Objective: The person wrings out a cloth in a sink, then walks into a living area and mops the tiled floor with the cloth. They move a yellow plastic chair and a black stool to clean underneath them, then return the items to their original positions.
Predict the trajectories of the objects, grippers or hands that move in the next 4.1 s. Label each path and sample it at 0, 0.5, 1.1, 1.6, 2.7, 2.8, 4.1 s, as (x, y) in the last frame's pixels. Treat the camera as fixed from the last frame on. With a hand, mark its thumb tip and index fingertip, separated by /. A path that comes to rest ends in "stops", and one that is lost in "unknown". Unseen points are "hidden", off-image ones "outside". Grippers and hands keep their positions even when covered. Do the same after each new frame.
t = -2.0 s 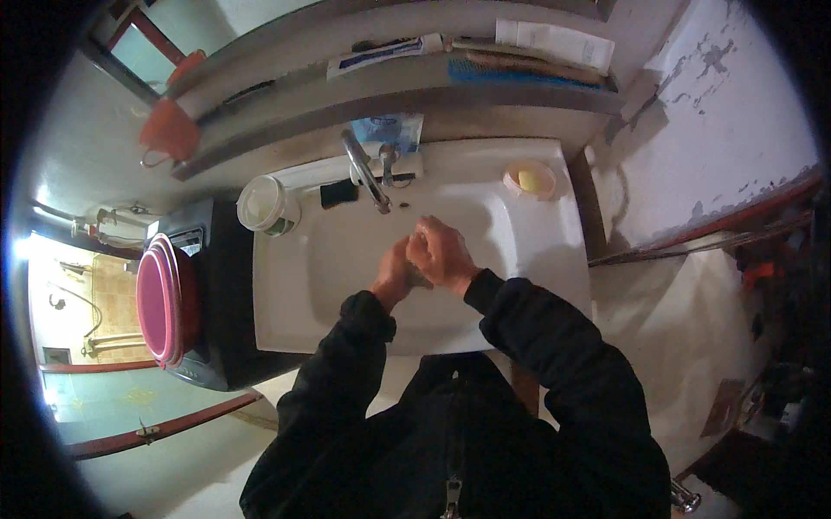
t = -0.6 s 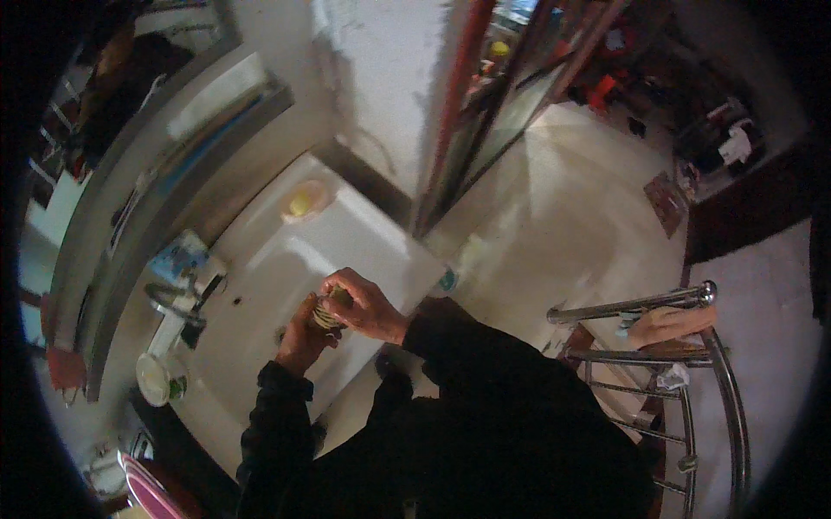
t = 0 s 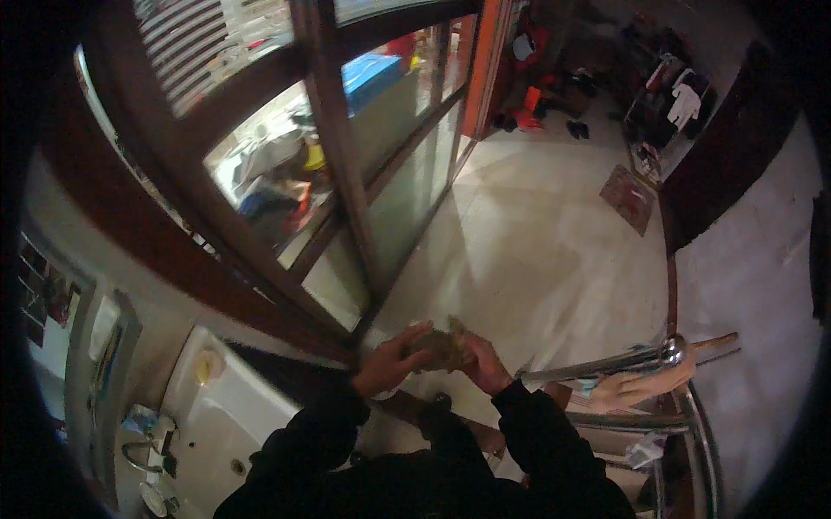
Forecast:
olive-brown cloth: (440, 348) (545, 259) (569, 165) (560, 122) (470, 60) (466, 62) (345, 34)
left hand: (426, 360)/(426, 332) (527, 274)/(522, 249) (566, 158)/(563, 165) (557, 115)/(560, 125) (461, 58)/(461, 62) (454, 59)/(456, 63) (319, 42)/(322, 43)
right hand: (458, 347)/(445, 337) (571, 243)/(553, 241) (579, 160)/(574, 163) (567, 113)/(557, 114) (480, 55)/(474, 57) (475, 57)/(469, 59) (351, 23)/(346, 27)

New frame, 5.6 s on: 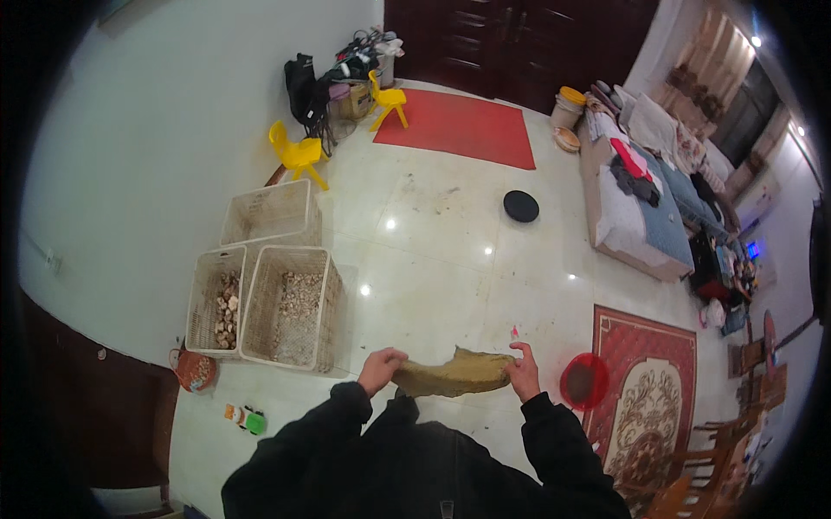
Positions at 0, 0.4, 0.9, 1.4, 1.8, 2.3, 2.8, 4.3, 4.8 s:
olive-brown cloth: (454, 375) (478, 276) (449, 177) (421, 120) (405, 107) (408, 106) (412, 116) (359, 125) (346, 117)
yellow plastic chair: (388, 100) (388, 100) (388, 100) (388, 100) (388, 100) (388, 100) (387, 103) (308, 113) (309, 109)
left hand: (398, 364)/(406, 361) (466, 265)/(473, 264) (387, 169)/(392, 175) (364, 113)/(369, 120) (365, 94)/(366, 99) (368, 93)/(367, 98) (386, 102)/(384, 104) (297, 117)/(297, 120) (302, 109)/(300, 111)
right hand: (509, 369)/(510, 354) (491, 271)/(483, 265) (459, 170)/(459, 174) (429, 113)/(428, 119) (410, 103)/(408, 107) (414, 103)/(412, 107) (418, 113)/(416, 117) (365, 118)/(364, 123) (348, 112)/(347, 118)

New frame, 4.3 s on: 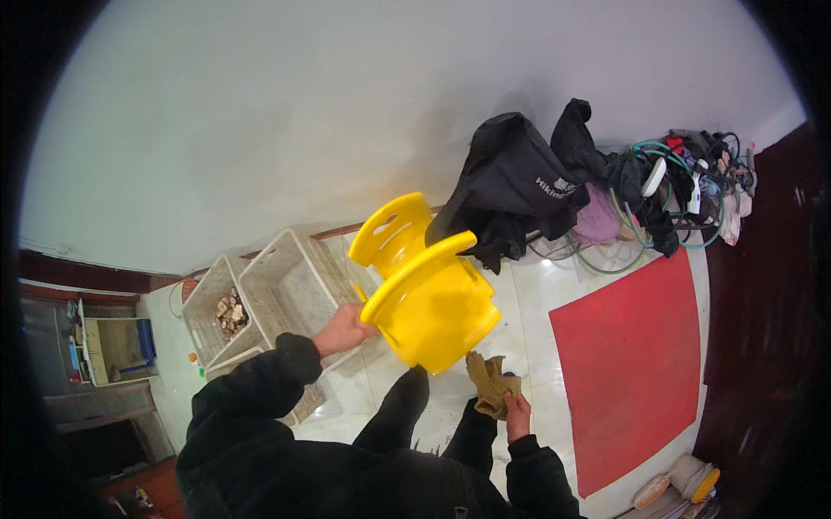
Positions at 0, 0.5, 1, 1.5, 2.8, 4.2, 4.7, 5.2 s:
olive-brown cloth: (492, 385) (480, 378) (481, 333) (443, 346) (495, 386) (658, 422) (650, 431) (641, 442)
yellow plastic chair: (431, 306) (434, 313) (417, 278) (432, 308) (421, 261) hidden hidden hidden
left hand: (374, 329)/(376, 325) (397, 327)/(405, 307) (374, 280)/(381, 265) (403, 350)/(413, 330) (370, 208)/(370, 193) (643, 435)/(645, 427) (641, 438)/(641, 429) (633, 441)/(634, 434)
right hand: (507, 394)/(501, 389) (491, 379)/(485, 374) (481, 336)/(478, 331) (518, 298)/(488, 285) (518, 411)/(510, 405) (658, 439)/(654, 435) (657, 439)/(653, 437) (651, 447)/(647, 446)

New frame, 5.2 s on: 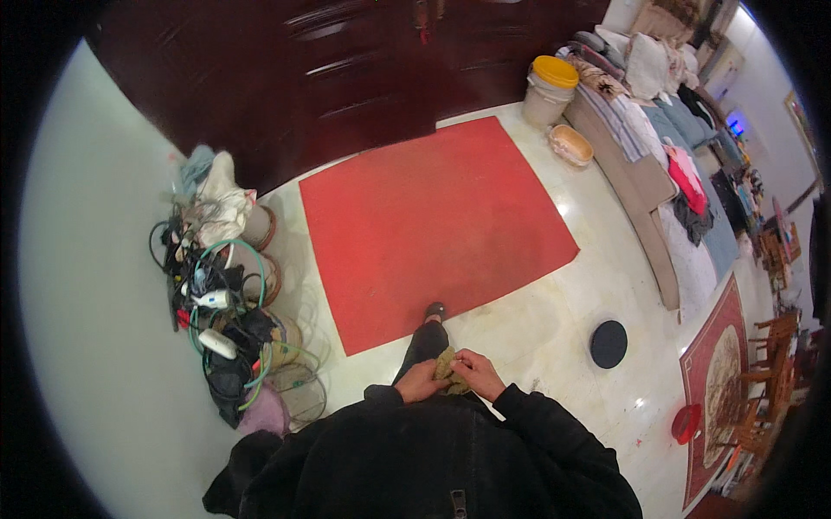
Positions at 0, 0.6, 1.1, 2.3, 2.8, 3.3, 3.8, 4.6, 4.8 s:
olive-brown cloth: (448, 371) (463, 341) (478, 346) (572, 334) (529, 329) (560, 335) (567, 327) (561, 310) (547, 314)
left hand: (448, 382)/(445, 369) (466, 354)/(461, 343) (479, 360)/(475, 349) (560, 339)/(559, 331) (540, 348)/(535, 340) (570, 343)/(556, 338) (572, 335)/(565, 331) (563, 315)/(559, 309) (550, 320)/(546, 316)
right hand: (452, 364)/(453, 365) (470, 336)/(472, 339) (486, 343)/(485, 339) (587, 335)/(584, 334) (559, 442)/(556, 440) (599, 418)/(591, 422) (600, 377)/(593, 390) (593, 388)/(593, 388) (584, 384)/(582, 384)

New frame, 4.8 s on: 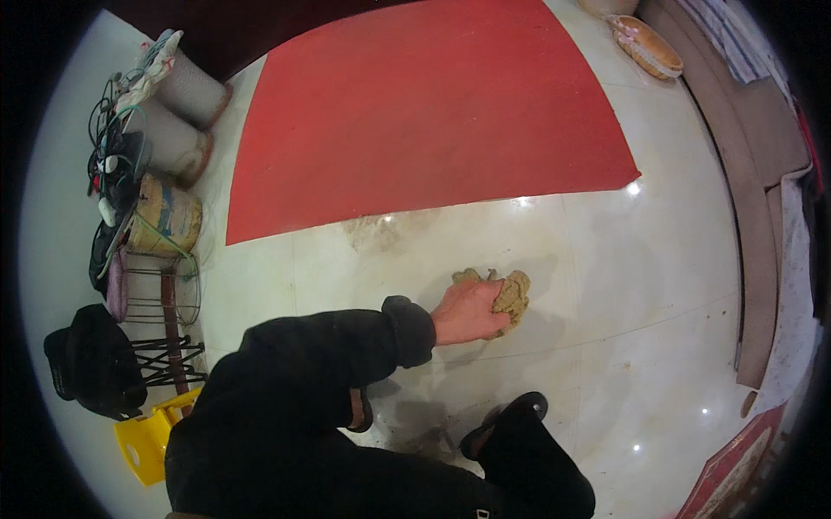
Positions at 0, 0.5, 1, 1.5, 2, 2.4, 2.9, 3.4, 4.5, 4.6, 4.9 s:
olive-brown cloth: (506, 297) (432, 330) (384, 271) (293, 273) (328, 275) (331, 260) (445, 228) (439, 269) (377, 246) (377, 246) (410, 227)
left hand: (506, 317)/(504, 302) (457, 283)/(465, 286) (325, 278)/(334, 272) (269, 296)/(280, 290) (322, 311)/(307, 286) (330, 285)/(314, 267) (447, 248)/(439, 232) (430, 254)/(429, 256) (386, 285)/(373, 269) (388, 287)/(374, 268) (426, 262)/(414, 241)
right hand: (552, 455)/(553, 450) (572, 402)/(563, 409) (398, 224)/(401, 224) (322, 262)/(311, 234) (346, 316)/(336, 293) (343, 282)/(333, 265) (464, 240)/(451, 224) (471, 253)/(451, 243) (383, 261)/(372, 253) (385, 260)/(373, 251) (429, 236)/(417, 223)

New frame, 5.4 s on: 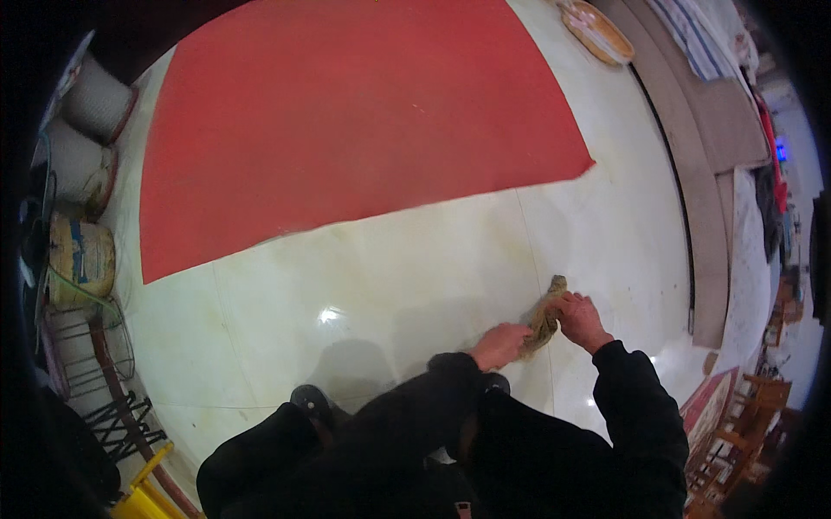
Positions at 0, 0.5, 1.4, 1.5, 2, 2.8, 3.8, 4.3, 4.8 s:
olive-brown cloth: (544, 318) (436, 281) (424, 269) (411, 259) (483, 345) (452, 398) (492, 268) (510, 258) (565, 293)
left hand: (518, 342)/(526, 332) (394, 322)/(407, 297) (389, 270)/(403, 261) (366, 271)/(382, 260) (483, 385)/(485, 376) (420, 390)/(426, 377) (458, 273)/(467, 255) (482, 298)/(491, 279) (537, 309)/(545, 294)
right hand: (560, 315)/(549, 307) (453, 309)/(438, 297) (466, 263)/(442, 255) (447, 274)/(423, 265) (494, 362)/(488, 361) (504, 388)/(491, 375) (512, 247)/(504, 237) (534, 284)/(525, 266) (579, 288)/(580, 271)

